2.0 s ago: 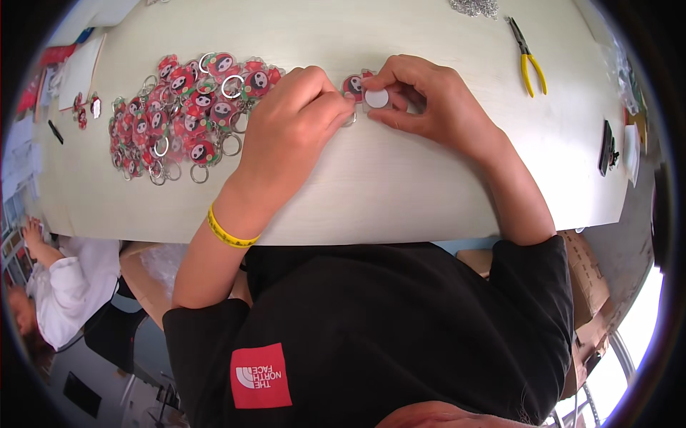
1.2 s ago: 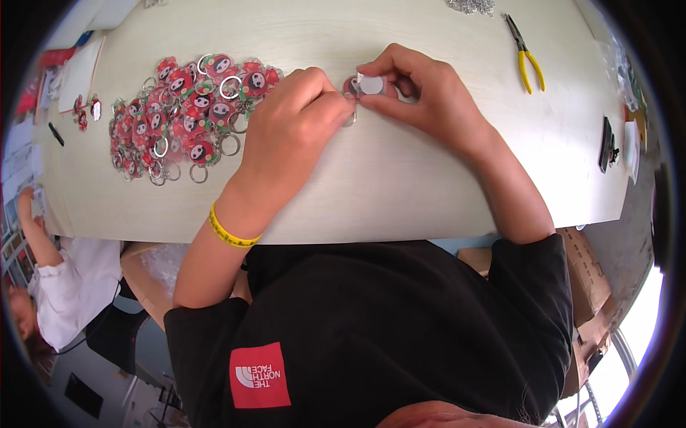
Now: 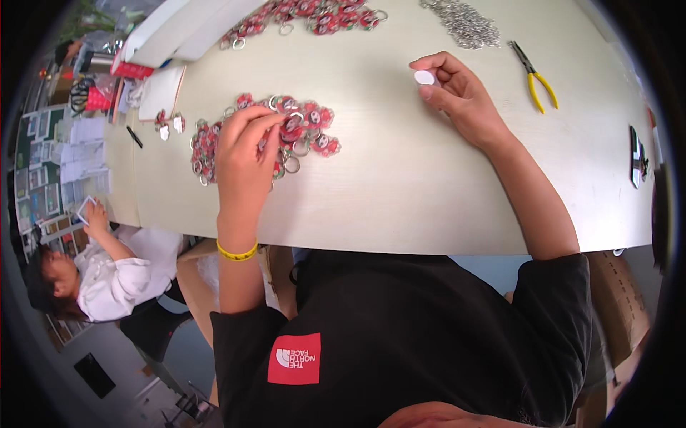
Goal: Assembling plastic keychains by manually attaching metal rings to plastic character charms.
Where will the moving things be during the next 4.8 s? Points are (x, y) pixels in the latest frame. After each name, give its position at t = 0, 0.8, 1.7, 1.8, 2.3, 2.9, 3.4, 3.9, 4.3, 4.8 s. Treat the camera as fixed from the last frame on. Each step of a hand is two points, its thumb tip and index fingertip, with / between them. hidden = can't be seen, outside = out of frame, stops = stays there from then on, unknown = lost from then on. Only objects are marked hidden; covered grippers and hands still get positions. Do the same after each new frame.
white round disc in clear square holder: (424, 77) (429, 64) (401, 130) (399, 131) (395, 130) (398, 129) (402, 120) (394, 121) (407, 97) (389, 148)
red character keychain: hidden hidden (379, 136) (376, 125) (377, 124) (380, 125) (380, 125) (378, 125) (363, 126) hidden
left hand: (283, 125)/(285, 113) outside (372, 153)/(373, 133) (370, 143)/(371, 125) (368, 141)/(371, 131) (370, 141)/(373, 131) (370, 142)/(374, 131) (373, 143)/(375, 132) (368, 138)/(364, 125) (363, 163)/(364, 148)
right hand: (421, 89)/(415, 69) (432, 64)/(415, 55) (405, 148)/(403, 125) (404, 145)/(402, 124) (400, 142)/(402, 125) (402, 143)/(406, 124) (406, 136)/(406, 116) (398, 133)/(402, 115) (403, 110)/(403, 92) (397, 157)/(394, 141)

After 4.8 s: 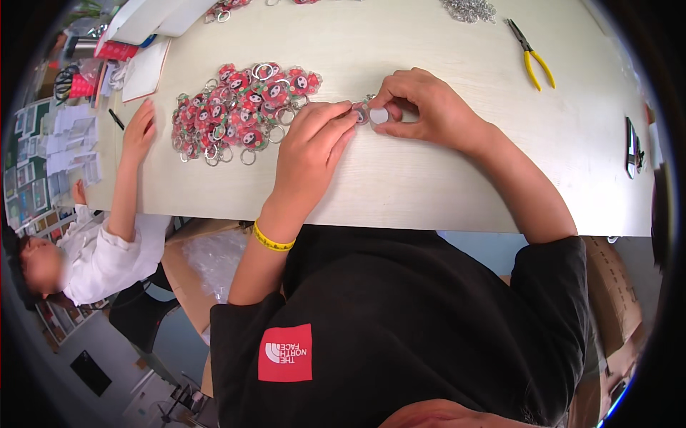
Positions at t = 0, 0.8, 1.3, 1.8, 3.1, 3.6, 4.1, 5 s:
white round disc in clear square holder: (378, 114) (377, 110) (379, 108) (370, 99) (363, 55) stops
red character keychain: hidden hidden hidden hidden hidden (232, 92) (240, 92) (253, 91)
left hand: (350, 132)/(352, 115) (353, 131)/(355, 121) (351, 130)/(353, 121) (352, 129)/(352, 120) (263, 112)/(239, 81) (242, 102)/(222, 71) (258, 104)/(233, 71) (269, 104)/(244, 67)
right hand: (387, 126)/(385, 108) (383, 120)/(383, 103) (383, 117)/(391, 102) (378, 106)/(376, 89) (287, 95)/(273, 78) (265, 90)/(246, 66) (274, 97)/(260, 83) (272, 91)/(271, 76)

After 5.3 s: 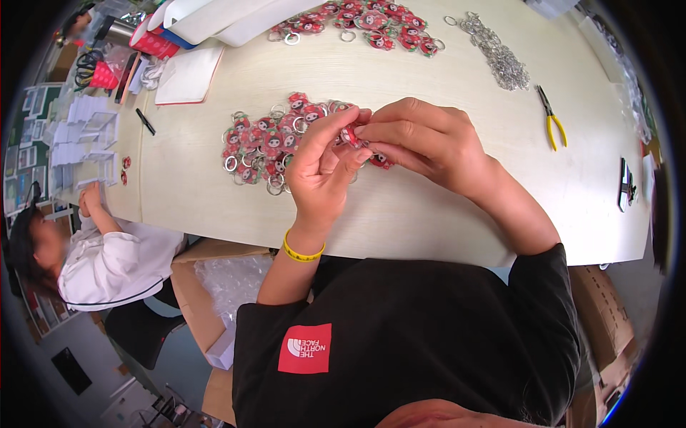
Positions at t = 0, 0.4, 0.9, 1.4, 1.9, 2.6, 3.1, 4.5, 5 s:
red character keychain: (353, 135) (345, 137) (334, 140) (323, 144) (369, 174) (381, 184) hidden (274, 194) (189, 129)
left hand: (368, 151)/(352, 109) (375, 153)/(363, 113) (373, 153)/(355, 112) (340, 150)/(321, 106) (384, 178)/(353, 129) (387, 180)/(368, 145) (367, 176)/(354, 145) (284, 186)/(258, 160) (189, 127)/(172, 115)
right hand: (378, 146)/(370, 129) (383, 145)/(380, 134) (379, 134)/(380, 127) (424, 77)/(410, 83) (390, 149)/(385, 153) (395, 163)/(396, 155) (386, 198)/(387, 187) (350, 125)/(346, 107) (314, 124)/(316, 96)

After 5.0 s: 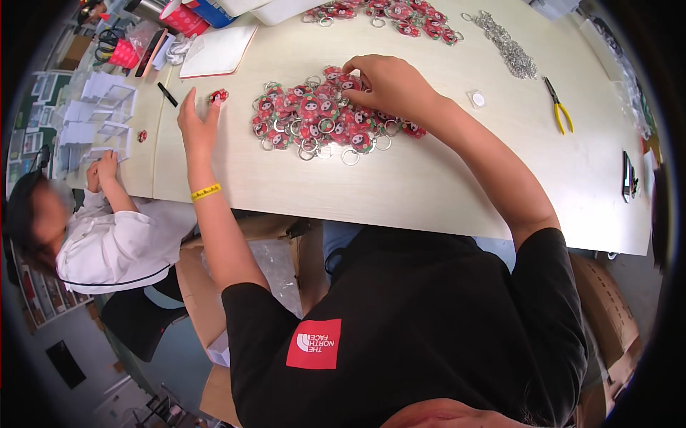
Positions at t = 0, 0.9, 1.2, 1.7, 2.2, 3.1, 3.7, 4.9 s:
red character keychain: hidden (384, 119) (381, 120) (388, 119) (384, 107) (413, 127) (421, 131) (320, 136)
clear protective film scraps: hidden hidden hidden (380, 114) (494, 31) (444, 107) (446, 126) (429, 162)
left hand: (216, 98)/(200, 85) (380, 133)/(372, 97) (380, 135)/(366, 99) (392, 135)/(371, 98) (373, 120)/(358, 81) (405, 140)/(386, 95) (407, 147)/(396, 111) (317, 141)/(295, 117)
right hand: (349, 95)/(350, 71) (400, 132)/(404, 123) (399, 131)/(402, 116) (401, 114)/(412, 102) (505, 22)/(500, 27) (418, 109)/(420, 114) (421, 123)/(428, 112) (428, 150)/(425, 142)

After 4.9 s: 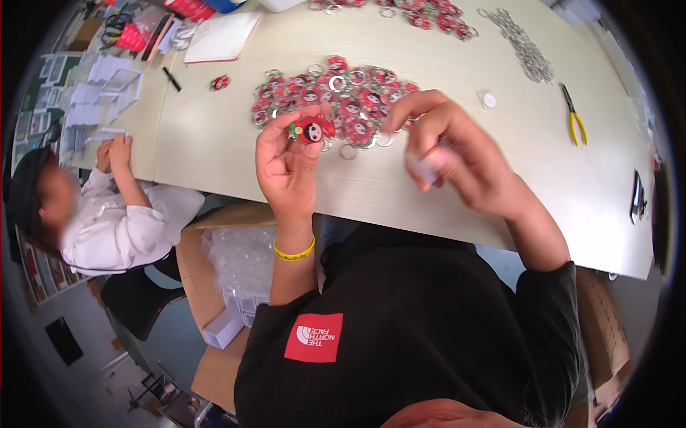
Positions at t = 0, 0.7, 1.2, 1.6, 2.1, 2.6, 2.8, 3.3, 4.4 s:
red character keychain: (312, 132) (248, 91) (222, 77) stops
red character keychain: hidden hidden hidden (400, 94) (408, 125) (425, 135) (417, 138) (299, 109) (396, 140)
clear protective film scraps: (426, 168) hidden hidden hidden (455, 129) (452, 155) (453, 131) (459, 136) hidden
left hand: (312, 135)/(291, 109) (262, 86)/(249, 65) (315, 106)/(313, 95) (374, 116)/(363, 79) (379, 156)/(357, 88) (399, 167)/(367, 108) (390, 173)/(363, 111) (273, 130)/(293, 91) (397, 148)/(371, 122)
right hand: (426, 154)/(423, 146) (466, 113)/(455, 132) (380, 108)/(375, 97) (399, 111)/(404, 98) (403, 127)/(402, 103) (412, 135)/(417, 124) (411, 142)/(407, 123) (462, 112)/(449, 128) (405, 149)/(403, 132)

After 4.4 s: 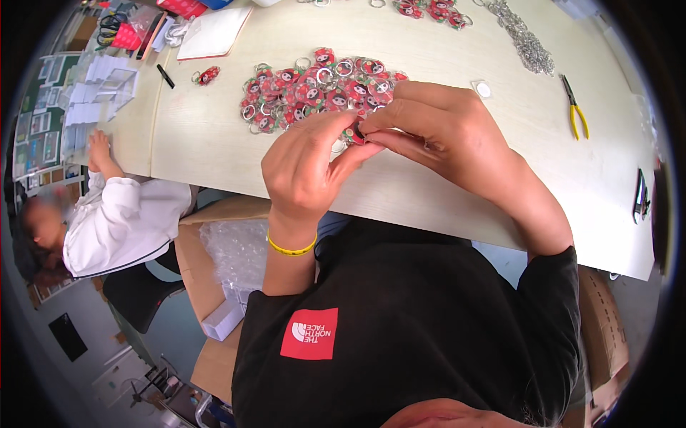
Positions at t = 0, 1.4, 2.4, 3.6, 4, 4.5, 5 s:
red character keychain: (355, 133) (204, 81) (212, 68) stops
red character keychain: hidden hidden (346, 84) (370, 95) (347, 71) (374, 98) (383, 104)
clear protective film scraps: hidden (437, 32) hidden (418, 97) (456, 14) (433, 82) hidden
left hand: (378, 140)/(348, 115) (211, 84)/(201, 78) (343, 100)/(339, 68) (375, 113)/(361, 69) (350, 87)/(335, 47) (395, 113)/(360, 63) (395, 124)/(368, 74)
right hand: (383, 141)/(380, 123) (442, 20)/(433, 21) (382, 94)/(376, 76) (394, 99)/(399, 86) (456, 16)/(445, 7) (391, 83)/(388, 89) (399, 92)/(403, 79)

